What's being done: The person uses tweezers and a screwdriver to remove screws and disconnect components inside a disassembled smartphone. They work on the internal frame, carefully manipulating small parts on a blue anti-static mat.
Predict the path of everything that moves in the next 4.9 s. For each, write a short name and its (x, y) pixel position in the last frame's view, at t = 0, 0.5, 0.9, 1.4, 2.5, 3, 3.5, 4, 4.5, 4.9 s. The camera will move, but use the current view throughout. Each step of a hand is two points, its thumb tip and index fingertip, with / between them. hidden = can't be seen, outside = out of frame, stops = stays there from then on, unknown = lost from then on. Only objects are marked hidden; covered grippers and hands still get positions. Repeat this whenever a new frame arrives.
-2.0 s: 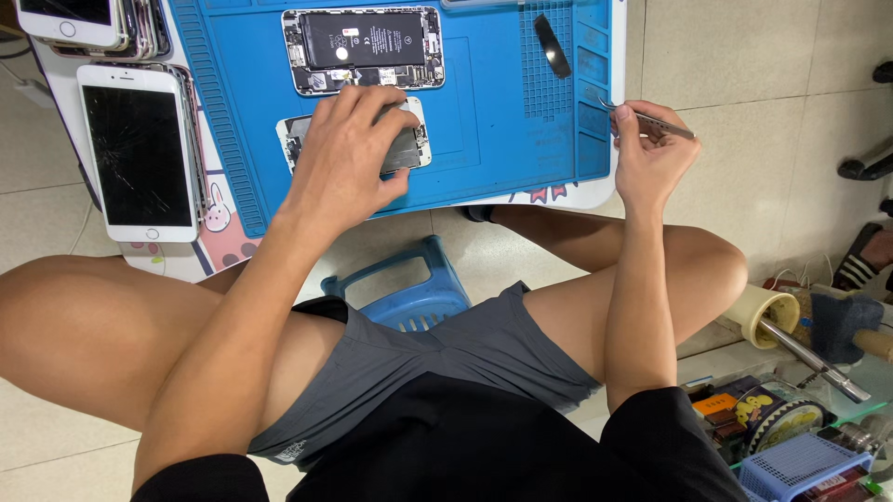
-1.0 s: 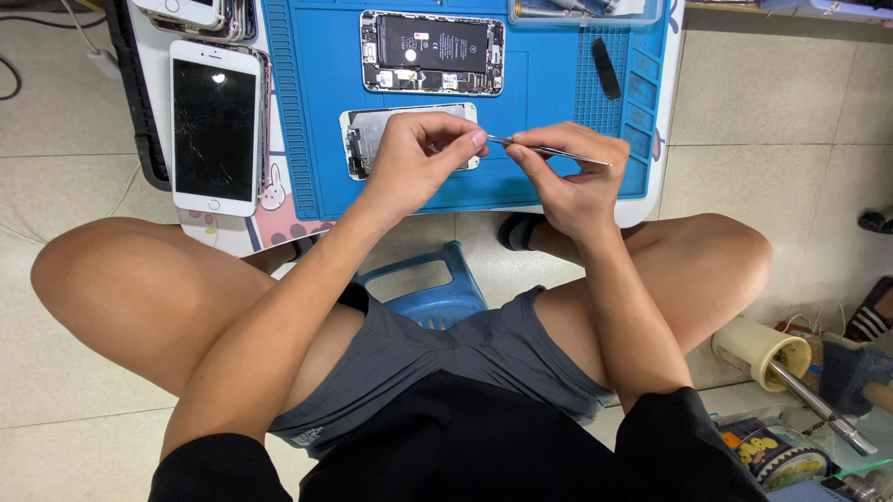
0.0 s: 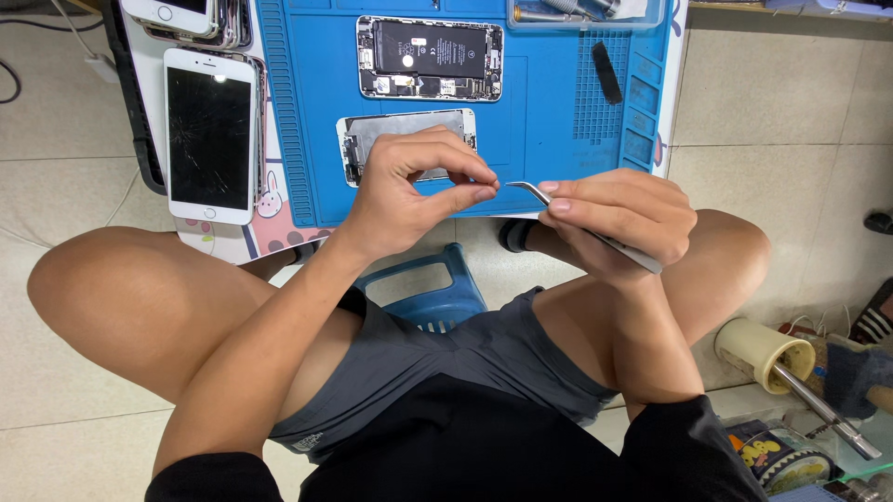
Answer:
curved metal tweezers: (586, 227) (589, 191) (587, 173) (581, 167) (579, 172) (532, 171) (523, 165) stops
left hand: (495, 188)/(495, 178) (493, 185)/(494, 174) (500, 186)/(502, 180) (497, 187)/(502, 183) (496, 185)/(502, 184) (447, 177)/(456, 142) (436, 178)/(451, 156) (437, 180)/(454, 154) (438, 178)/(455, 150) (445, 177)/(460, 138)
right hand: (538, 200)/(548, 212) (535, 186)/(542, 185) (537, 174)/(542, 174) (536, 171)/(538, 171) (533, 175)/(535, 173) (500, 165)/(503, 161) (491, 155)/(493, 153) stops

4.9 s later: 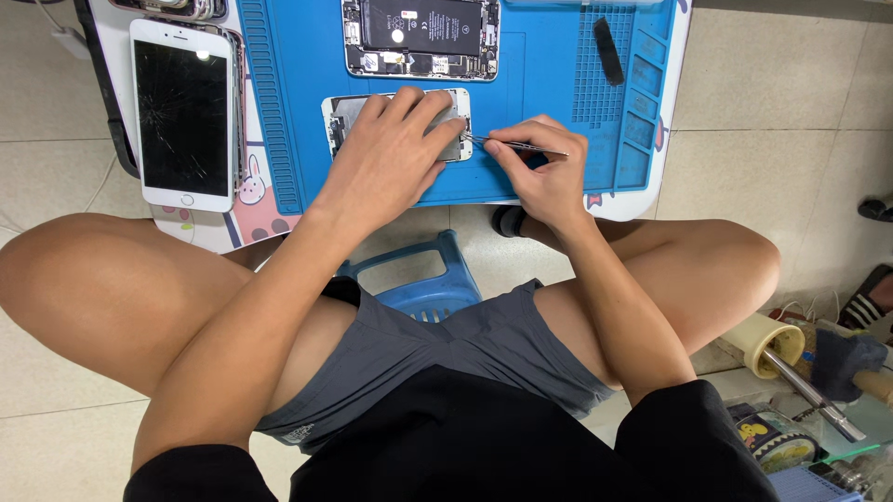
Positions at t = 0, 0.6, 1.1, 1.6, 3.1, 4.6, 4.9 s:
curved metal tweezers: (520, 146) (519, 147) (519, 145) (517, 144) (497, 89) stops
silver precision screwdriver: hidden hidden hidden hidden outside (571, 76) (535, 100)
right hand: (488, 139)/(490, 138) (489, 138)/(491, 136) (488, 136)/(490, 137) (489, 136)/(491, 136) (514, 99)/(522, 50) (551, 83)/(592, 38) (515, 111)/(575, 60)

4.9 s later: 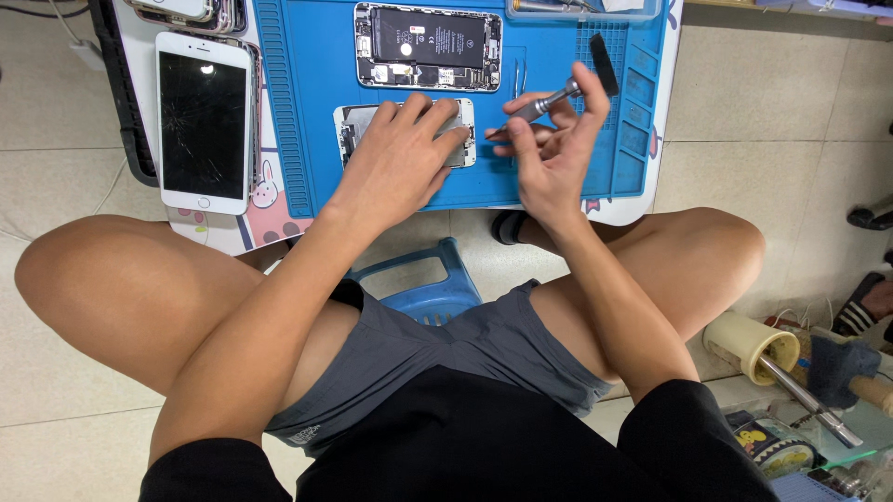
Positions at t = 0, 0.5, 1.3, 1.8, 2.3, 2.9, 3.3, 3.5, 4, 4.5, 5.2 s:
silver precision screwdriver: (536, 109) (509, 122) (493, 130) (477, 133) (477, 135) (475, 133) (479, 132) (476, 131) (542, 105) (600, 21) (567, 3)
right hand: (517, 119)/(572, 72) (492, 130)/(537, 93) (492, 141)/(514, 110) (473, 127)/(482, 126) (479, 133)/(482, 120) (478, 132)/(483, 129) (478, 130)/(489, 129) (482, 128)/(482, 124) (560, 94)/(594, 59) (648, 21)/(662, 16) outside

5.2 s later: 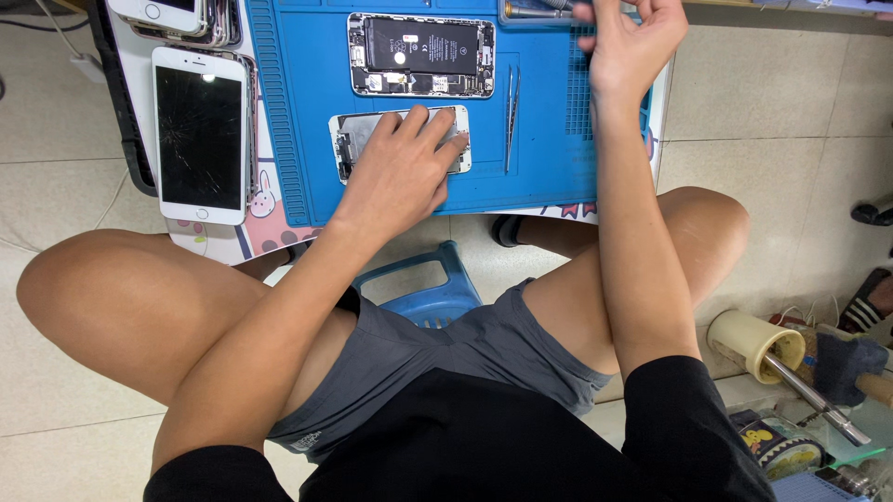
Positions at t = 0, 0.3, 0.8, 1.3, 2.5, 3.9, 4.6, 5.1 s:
curved metal tweezers: (511, 120) (511, 120) (504, 114) (526, 105) (580, 133) (672, 134) (669, 137) (549, 156)
silver precision screwdriver: (561, 7) (566, 6) hidden hidden outside hidden hidden hidden
white phone screen assembly with metal backplate: (400, 144) (401, 141) (400, 142) (402, 142) (415, 131) stops
left hand: (440, 171)/(458, 136) (437, 165)/(457, 142) (438, 168)/(456, 141) (445, 170)/(461, 128) (450, 159)/(470, 131) (447, 168)/(480, 144) (454, 168)/(481, 142) (492, 173)/(499, 136)
right hand: outside outside/(594, 8) (492, 122)/(509, 104) (505, 127)/(518, 131) (561, 131)/(557, 123) (654, 122)/(650, 118) (645, 121)/(642, 117) (526, 148)/(518, 144)

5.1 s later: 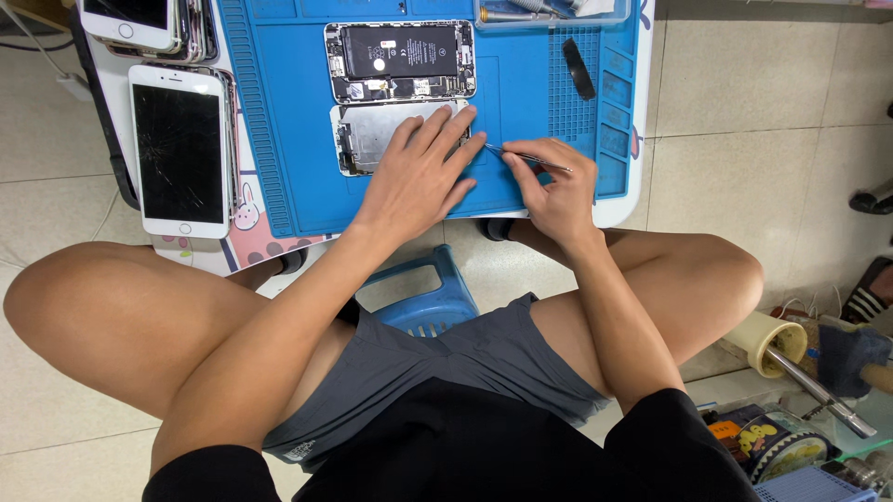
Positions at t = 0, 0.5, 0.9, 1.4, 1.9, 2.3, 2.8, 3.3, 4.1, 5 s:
curved metal tweezers: (530, 159) (532, 159) (540, 153) (528, 146) (515, 131) (513, 136) (511, 138) (514, 135) stops
left hand: (475, 177)/(480, 140) (475, 178)/(482, 144) (473, 179)/(486, 154) (462, 172)/(453, 126) (462, 171)/(453, 124) (462, 169)/(462, 127) (467, 167)/(459, 122) stops
right hand: (508, 151)/(499, 147) (512, 149)/(503, 147) (519, 145)/(512, 141) (504, 137)/(497, 135) (490, 124)/(483, 123) stops

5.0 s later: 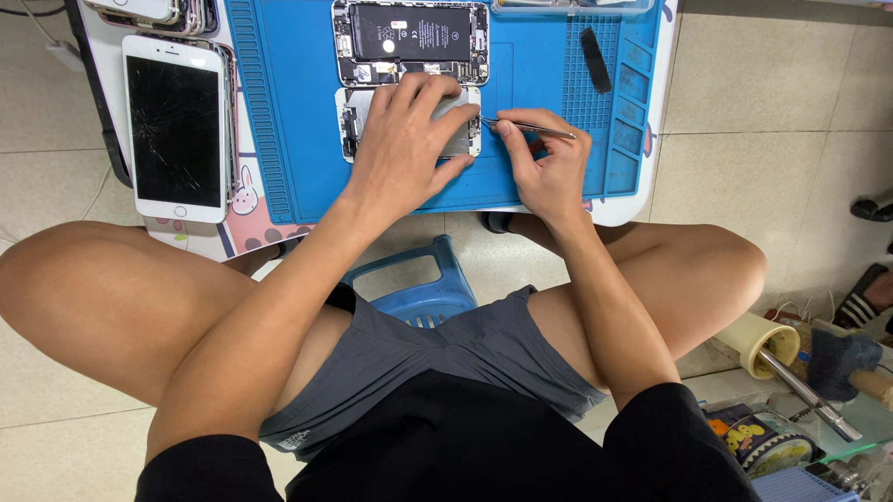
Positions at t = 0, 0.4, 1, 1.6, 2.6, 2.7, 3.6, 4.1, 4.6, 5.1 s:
curved metal tweezers: (530, 128) (529, 129) (537, 126) (535, 126) (542, 126) (542, 126) (532, 129) (545, 122) (512, 139) (555, 117)
left hand: (472, 157)/(472, 108) (470, 156)/(470, 117) (470, 156)/(470, 112) (471, 156)/(470, 112) (466, 158)/(470, 116) (464, 158)/(466, 119) (454, 165)/(445, 140) (453, 166)/(447, 98) (445, 164)/(437, 118) (426, 151)/(462, 132)
right hand: (505, 121)/(497, 117) (505, 122)/(498, 118) (513, 120)/(507, 115) (512, 120)/(505, 115) (515, 118)/(509, 113) (516, 119)/(510, 112) (509, 122)/(502, 119) (520, 116)/(510, 115) (485, 133)/(480, 131) (531, 110)/(523, 110)

